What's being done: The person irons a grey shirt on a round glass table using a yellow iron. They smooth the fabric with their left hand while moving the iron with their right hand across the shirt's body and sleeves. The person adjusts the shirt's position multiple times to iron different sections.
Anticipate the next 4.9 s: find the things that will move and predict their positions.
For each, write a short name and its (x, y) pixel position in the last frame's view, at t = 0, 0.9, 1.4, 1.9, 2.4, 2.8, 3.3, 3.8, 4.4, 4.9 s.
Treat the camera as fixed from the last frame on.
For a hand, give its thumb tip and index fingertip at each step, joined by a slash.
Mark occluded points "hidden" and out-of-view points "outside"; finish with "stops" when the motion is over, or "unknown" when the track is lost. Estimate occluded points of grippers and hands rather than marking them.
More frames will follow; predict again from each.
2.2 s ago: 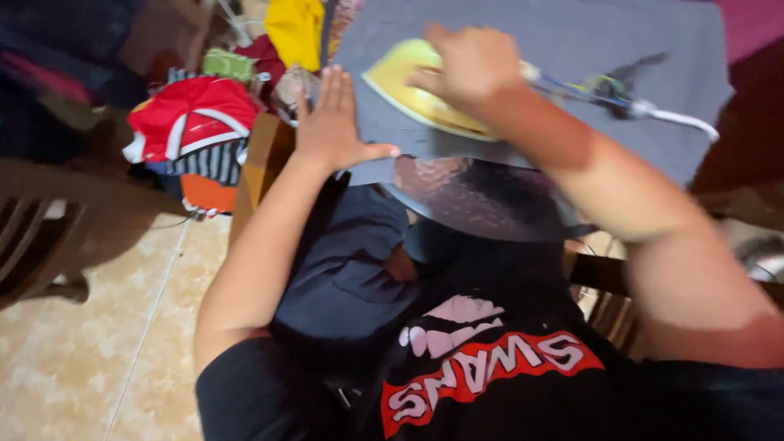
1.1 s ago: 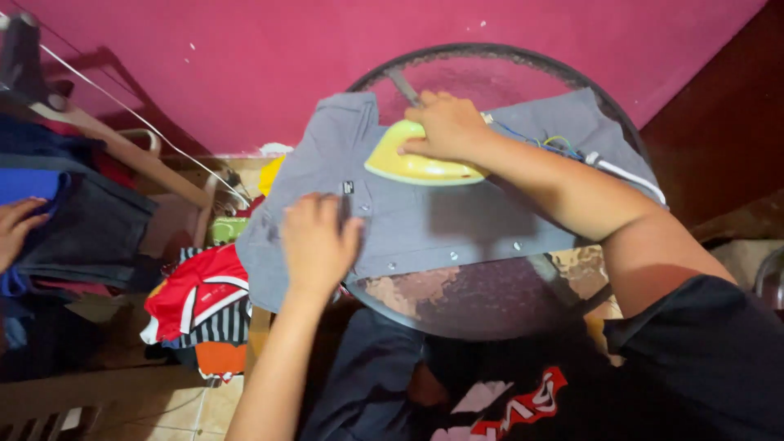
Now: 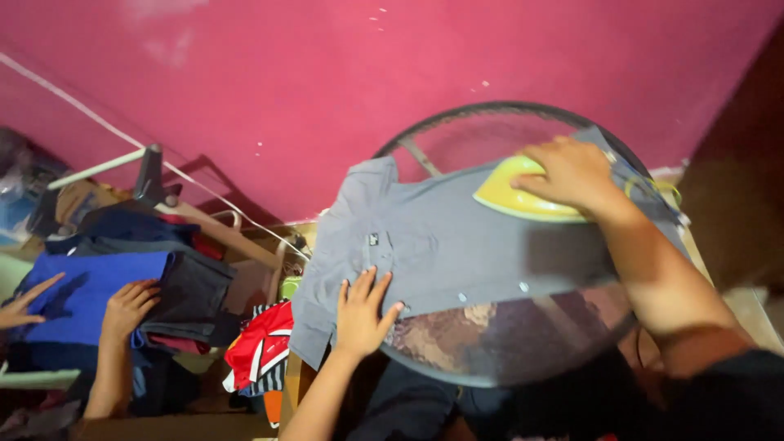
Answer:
yellow iron: (533, 192) (532, 191) (445, 201) (453, 199) (495, 186) (476, 199) (490, 187) (516, 89) (503, 90) (503, 90)
left hand: (401, 306)/(390, 275) (477, 377)/(472, 309) (479, 379)/(474, 310) (485, 383)/(480, 314) (482, 380)/(480, 314) (477, 380)/(476, 314) (479, 379)/(468, 305) (480, 354)/(474, 298) (477, 372)/(465, 311) (467, 361)/(443, 317)
right hand: (516, 182)/(522, 158) (538, 180)/(530, 177) (425, 185)/(436, 169) (430, 181)/(432, 165) (473, 167)/(482, 150) (456, 194)/(474, 175) (473, 184)/(495, 158) (538, 57)/(524, 79) (543, 249)/(527, 240) (469, 229)/(477, 227)

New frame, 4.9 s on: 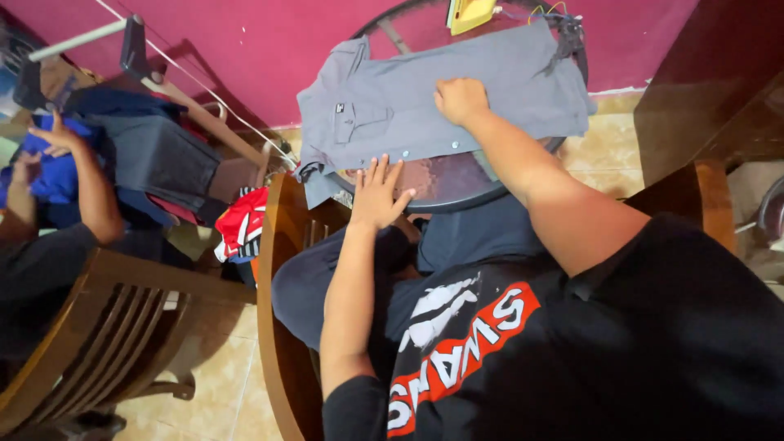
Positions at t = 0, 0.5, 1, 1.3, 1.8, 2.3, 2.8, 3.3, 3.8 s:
grey button-up shirt: (435, 108) (444, 91) (405, 158) (479, 101) (425, 84) stops
left hand: (415, 191)/(402, 161) (390, 196)/(367, 121) (297, 213)/(314, 184) (295, 64)/(286, 39) (448, 214)/(457, 211) (472, 239)/(471, 226) (469, 240)/(472, 227) (467, 246)/(469, 233) (465, 246)/(467, 239)
right hand: (435, 92)/(444, 93) (539, 169)/(506, 138) (641, 167)/(618, 170) (625, 0)/outside (650, 170)/(649, 189) (609, 182)/(625, 188) (616, 228)/(612, 207) (605, 207)/(594, 189) (608, 175)/(592, 162)

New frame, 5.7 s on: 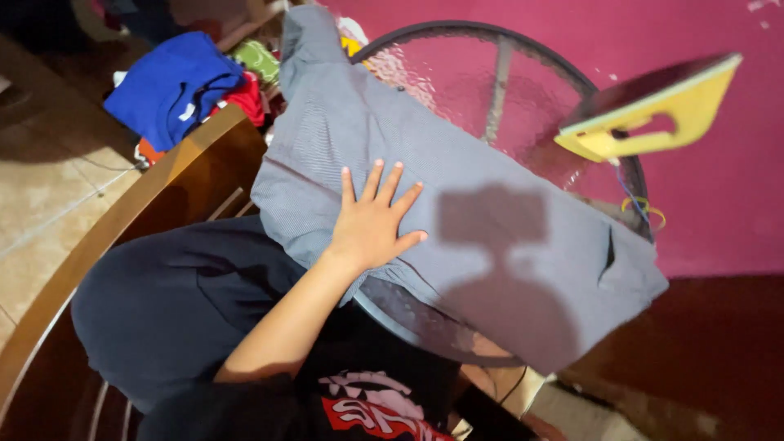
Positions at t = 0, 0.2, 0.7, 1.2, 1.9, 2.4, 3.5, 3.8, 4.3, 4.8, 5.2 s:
grey button-up shirt: (447, 220) (458, 223) (447, 230) (457, 244) (450, 248) (445, 246) (409, 226) (417, 227) (429, 233) (422, 231) (434, 237)
left hand: (425, 234)/(418, 189) (425, 239)/(417, 190) (414, 249)/(416, 204) (272, 67)/(252, 40) (327, 70)/(330, 63) (313, 53)/(315, 55) (337, 77)/(322, 33) (328, 83)/(310, 30) (285, 85)/(292, 61) (366, 167)/(368, 107) (376, 173)/(382, 128)
right hand: outside/(527, 423) (544, 415)/(538, 382) (555, 268)/(582, 238) (348, 146)/(365, 93) (389, 197)/(400, 152) (389, 201)/(399, 159) (363, 59)/(349, 14) (341, 67)/(324, 28) (329, 93)/(310, 58) (341, 59)/(335, 25) (360, 52)/(367, 29)

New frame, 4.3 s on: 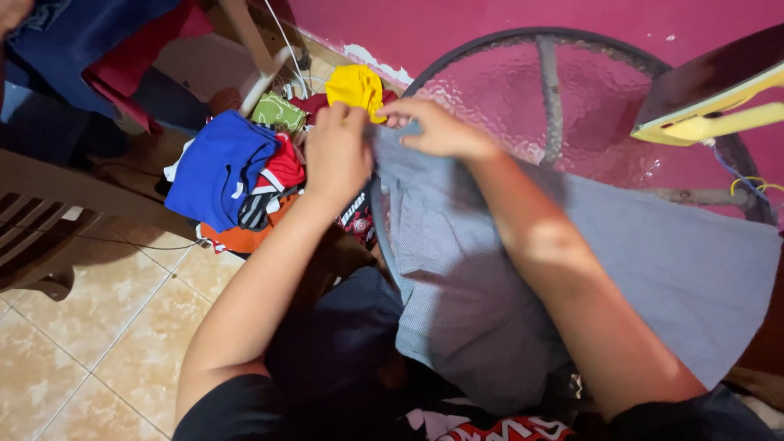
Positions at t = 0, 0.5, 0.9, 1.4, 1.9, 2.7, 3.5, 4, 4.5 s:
yellow iron: (713, 93) (713, 93) (713, 93) (713, 93) (713, 93) hidden (720, 271) (600, 256) (562, 179)
grey button-up shirt: (551, 263) (541, 267) (548, 267) (551, 262) (527, 250) (534, 252) (523, 234) (524, 229) (535, 226)
left hand: (361, 149)/(364, 124) (467, 212)/(455, 151) (475, 213)/(467, 164) (471, 202)/(464, 155) (413, 180)/(426, 152) (487, 269)/(492, 213) (475, 248)/(480, 189) (446, 201)/(444, 159) (450, 218)/(450, 157)
right hand: (400, 142)/(378, 114) (406, 105)/(397, 76) (419, 91)/(422, 66) (465, 44)/(457, 39) (520, 94)/(524, 68) unknown

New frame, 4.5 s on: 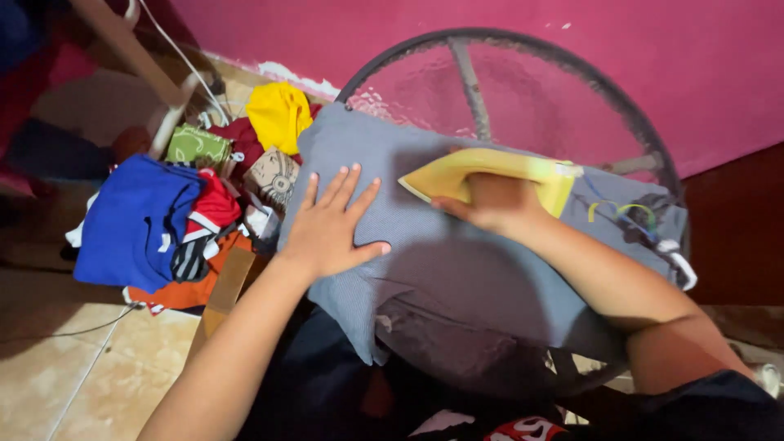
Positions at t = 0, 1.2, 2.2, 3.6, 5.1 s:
yellow iron: (492, 184) (580, 265) (612, 286) (581, 288) (622, 201)
left hand: (389, 250)/(377, 184) (413, 298)/(394, 221) (417, 315)/(398, 224) (515, 394)/(545, 358) (555, 275)/(534, 219)
right hand: (437, 205)/(460, 164) (515, 271)/(549, 247) (538, 287)/(572, 281) (523, 303)/(550, 268) (579, 200)/(593, 186)

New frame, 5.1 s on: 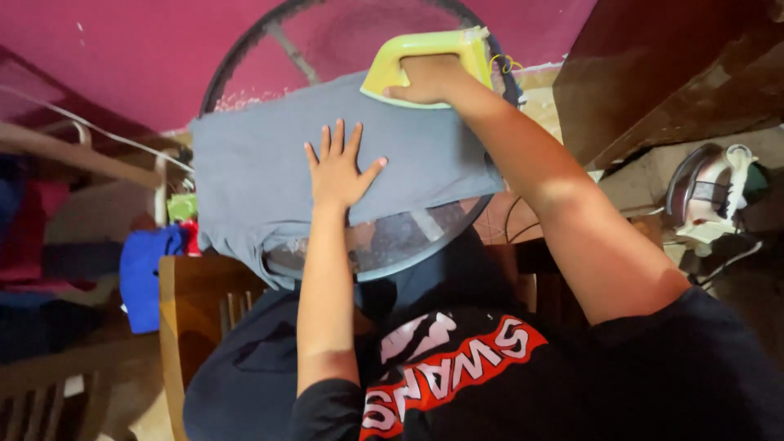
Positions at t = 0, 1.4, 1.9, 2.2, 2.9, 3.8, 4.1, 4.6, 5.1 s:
yellow iron: (429, 70) (419, 149) (323, 169) (292, 162) (293, 155) (429, 78) (500, 83) (617, 81) (474, 124)
grey button-up shirt: (343, 159) (343, 159) (343, 159) (343, 159) (343, 159) (343, 159) (358, 153) (400, 166) (351, 180)
left hand: (384, 159)/(359, 124) (459, 228)/(441, 197) (459, 226)/(435, 205) (463, 231)/(439, 208) (448, 234)/(428, 221) (330, 177)/(311, 155) (334, 190)/(316, 158) (462, 191)/(435, 152) (357, 229)/(326, 191)
right hand: (382, 91)/(405, 71) (386, 184)/(404, 162) (307, 215)/(314, 182) (272, 206)/(279, 169) (269, 191)/(276, 160) (396, 98)/(409, 62) (459, 106)/(478, 61) (567, 98)/(598, 64) (425, 154)/(448, 120)

